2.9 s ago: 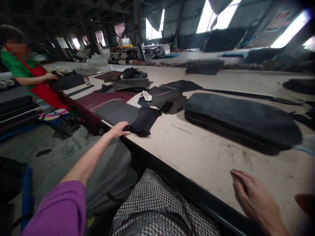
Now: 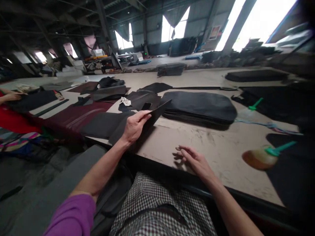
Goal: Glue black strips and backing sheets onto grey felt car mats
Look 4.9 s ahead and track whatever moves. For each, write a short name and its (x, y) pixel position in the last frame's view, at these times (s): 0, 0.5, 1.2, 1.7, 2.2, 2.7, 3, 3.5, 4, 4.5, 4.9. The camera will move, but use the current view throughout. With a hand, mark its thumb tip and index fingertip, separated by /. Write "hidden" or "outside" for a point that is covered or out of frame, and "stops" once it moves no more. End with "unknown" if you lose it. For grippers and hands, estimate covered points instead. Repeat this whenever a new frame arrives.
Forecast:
black rounded backing sheet: (144, 122) (189, 128) (187, 154) (186, 149) stops
amber glue bottle with green nozzle: (259, 159) (259, 159) (259, 159) (259, 159) (268, 152) (185, 144) (176, 141) (170, 140) (166, 144) (171, 131) (183, 127)
left hand: (148, 116)/(150, 112) (144, 110)/(144, 109) (152, 150)/(151, 143) (179, 162)/(181, 149) (179, 162)/(181, 149) (179, 162)/(179, 149) (179, 163)/(179, 148) (179, 162)/(178, 150) (178, 162)/(176, 149) (179, 160)/(179, 147) (179, 160)/(179, 148)
right hand: (182, 151)/(178, 148) (205, 160)/(203, 153) (234, 179)/(243, 173) (250, 160)/(287, 162) (252, 147)/(266, 144) (182, 147)/(186, 136) (171, 138)/(172, 135) (164, 138)/(168, 133) (159, 143)/(160, 134) (165, 130)/(167, 122) (178, 127)/(181, 119)

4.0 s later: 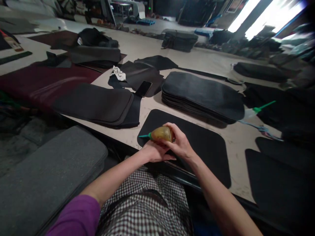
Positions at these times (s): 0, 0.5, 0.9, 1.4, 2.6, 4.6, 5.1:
amber glue bottle with green nozzle: (161, 134) (170, 119) (185, 117) (254, 149) (240, 205) (246, 150) (239, 149)
left hand: (175, 159)/(173, 143) (177, 158)/(178, 142) (177, 158)/(179, 143) (175, 157)/(179, 144) (174, 146)/(177, 138) (149, 128)/(154, 124) (136, 125)/(139, 122)
right hand: (160, 139)/(163, 127) (167, 122)/(172, 112) (183, 120)/(189, 111) (249, 152)/(264, 144) (245, 216)/(256, 204) (242, 149)/(261, 148) (241, 165)/(260, 160)

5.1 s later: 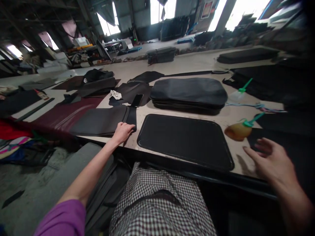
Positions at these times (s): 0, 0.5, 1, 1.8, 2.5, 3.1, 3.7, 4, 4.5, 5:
grey felt mat: (69, 177) (69, 177) (57, 197) (97, 190) (139, 183) (156, 189) (155, 178) (176, 145) (184, 131) (183, 133)
left hand: (133, 130)/(136, 127) (122, 129)/(122, 123) (106, 176)/(103, 170) unknown
right hand: (239, 144)/(258, 136) (220, 167)/(222, 155) (185, 165)/(182, 155) (164, 170)/(159, 164) (174, 175)/(173, 165) (185, 185)/(182, 179) (215, 174)/(206, 168) (239, 152)/(233, 142) (219, 144)/(225, 136) (221, 144)/(228, 136)

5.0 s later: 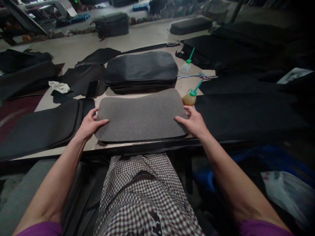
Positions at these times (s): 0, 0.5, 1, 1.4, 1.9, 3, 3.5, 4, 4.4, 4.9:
left hand: (109, 121)/(101, 109) (109, 123)/(103, 112) (112, 125)/(105, 113) (111, 125)/(106, 113) (110, 125)/(102, 110) (138, 124)/(136, 112) stops
right hand: (175, 118)/(181, 108) (177, 118)/(181, 109) (175, 120)/(179, 111) (173, 121)/(178, 111) (173, 120)/(179, 106) (189, 105)/(204, 99) unknown

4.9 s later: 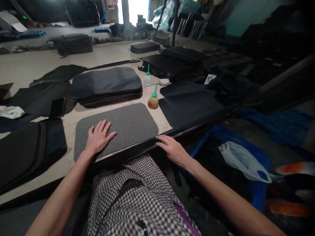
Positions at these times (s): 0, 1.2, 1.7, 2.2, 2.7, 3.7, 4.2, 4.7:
amber glue bottle with green nozzle: (153, 102) (154, 101) (153, 89) (109, 113) (84, 136) (83, 119) (81, 141) (84, 117)
right hand: (169, 147)/(156, 143) (152, 104)/(160, 99) (152, 94)/(153, 88) (111, 113)/(112, 109) (88, 139)/(90, 125) (80, 121)/(90, 112) (81, 140)/(90, 131) (82, 119)/(90, 111)

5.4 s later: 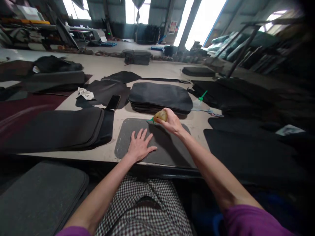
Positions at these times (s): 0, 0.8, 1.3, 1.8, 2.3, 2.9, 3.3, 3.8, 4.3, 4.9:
amber glue bottle with green nozzle: (161, 116) (214, 127) (175, 121) (197, 126) (141, 150) (164, 152) (158, 155) (149, 151) (144, 145) (129, 121)
left hand: (157, 147)/(153, 134) (156, 147)/(153, 135) (156, 147)/(153, 135) (149, 139)/(149, 130) (124, 147)/(123, 146) (125, 150)/(124, 147) (123, 149)/(125, 150) (125, 164)/(131, 163) (132, 178)/(137, 166) (132, 175)/(138, 162)
right hand: (158, 119)/(161, 111) (207, 128)/(215, 123) (172, 123)/(177, 116) (198, 123)/(199, 122) (139, 155)/(142, 143) (160, 158)/(162, 145) (155, 159)/(158, 148) (146, 155)/(150, 145) (139, 148)/(143, 139) (126, 122)/(131, 117)

